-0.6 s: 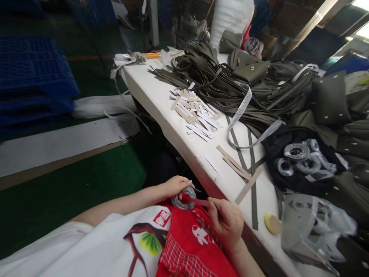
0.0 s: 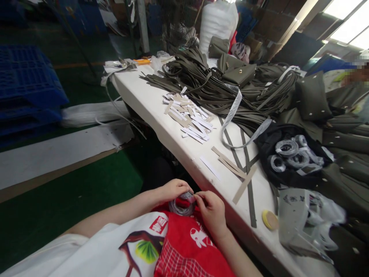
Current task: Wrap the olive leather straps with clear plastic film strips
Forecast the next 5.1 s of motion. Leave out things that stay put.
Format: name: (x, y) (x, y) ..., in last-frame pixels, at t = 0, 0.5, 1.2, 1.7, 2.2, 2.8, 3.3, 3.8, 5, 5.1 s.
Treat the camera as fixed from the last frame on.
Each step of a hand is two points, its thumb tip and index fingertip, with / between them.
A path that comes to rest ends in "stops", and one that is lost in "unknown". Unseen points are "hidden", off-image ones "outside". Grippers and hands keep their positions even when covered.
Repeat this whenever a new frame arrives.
coiled film-wrapped olive strap: (183, 204) (187, 206) (188, 205) (185, 200) (207, 198) (213, 205) (214, 195) (214, 192) (251, 175) (291, 156)
white paper strip: (191, 197) (195, 195) (195, 197) (196, 197) (218, 197) (224, 205) (223, 198) (224, 194) (268, 175) hidden
left hand: (192, 190)/(192, 194) (197, 199)/(194, 202) (198, 195)/(193, 194) (200, 204)/(199, 198) (226, 197)/(219, 198) (232, 205)/(225, 206) (229, 196)/(224, 192) (224, 194)/(222, 188) (220, 193)/(223, 187) (219, 192)/(222, 187)
right hand: (197, 196)/(195, 199) (194, 189)/(191, 199) (196, 193)/(198, 200) (203, 204)/(196, 197) (317, 233)/(309, 228) (341, 262)/(331, 264) (309, 258)/(305, 265) (231, 202)/(229, 206) (266, 178)/(260, 171) (316, 161)/(301, 156)

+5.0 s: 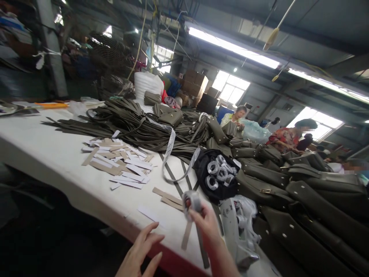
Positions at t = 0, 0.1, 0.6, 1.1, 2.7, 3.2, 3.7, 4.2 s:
coiled film-wrapped olive strap: (191, 205) (213, 175) (212, 169) stops
olive strap in clear film: (165, 162) (165, 162) (165, 162) (165, 162) outside (130, 254) outside (111, 276)
left hand: (158, 251)/(163, 238) (157, 251)/(162, 239) (136, 245)/(141, 240) (136, 233)/(139, 231) outside (115, 270)/outside (118, 245)/(121, 271) (122, 228)/(121, 236)
right hand: (193, 207)/(191, 200) (218, 177)/(213, 175) (177, 204)/(176, 199) (178, 186)/(174, 179) (183, 256)/(171, 271) (112, 220)/(110, 224) unknown

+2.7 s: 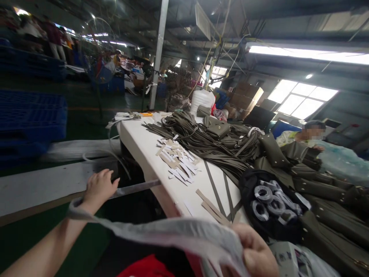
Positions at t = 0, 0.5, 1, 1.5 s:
olive strap in clear film: (124, 229) (172, 236) (170, 263) (158, 244)
left hand: (123, 182)/(119, 175) (171, 237)/(178, 252) (172, 221)/(171, 243) (173, 210)/(173, 216)
right hand: (240, 250)/(224, 260) (168, 201)/(167, 202) unknown

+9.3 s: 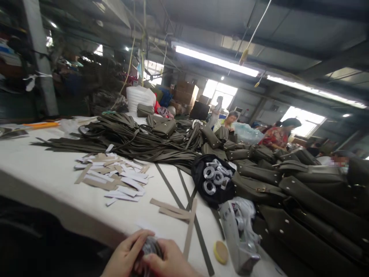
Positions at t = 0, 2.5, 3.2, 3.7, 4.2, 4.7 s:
olive strap in clear film: (150, 250) hidden hidden hidden outside outside
white paper strip: (148, 229) hidden hidden hidden hidden outside

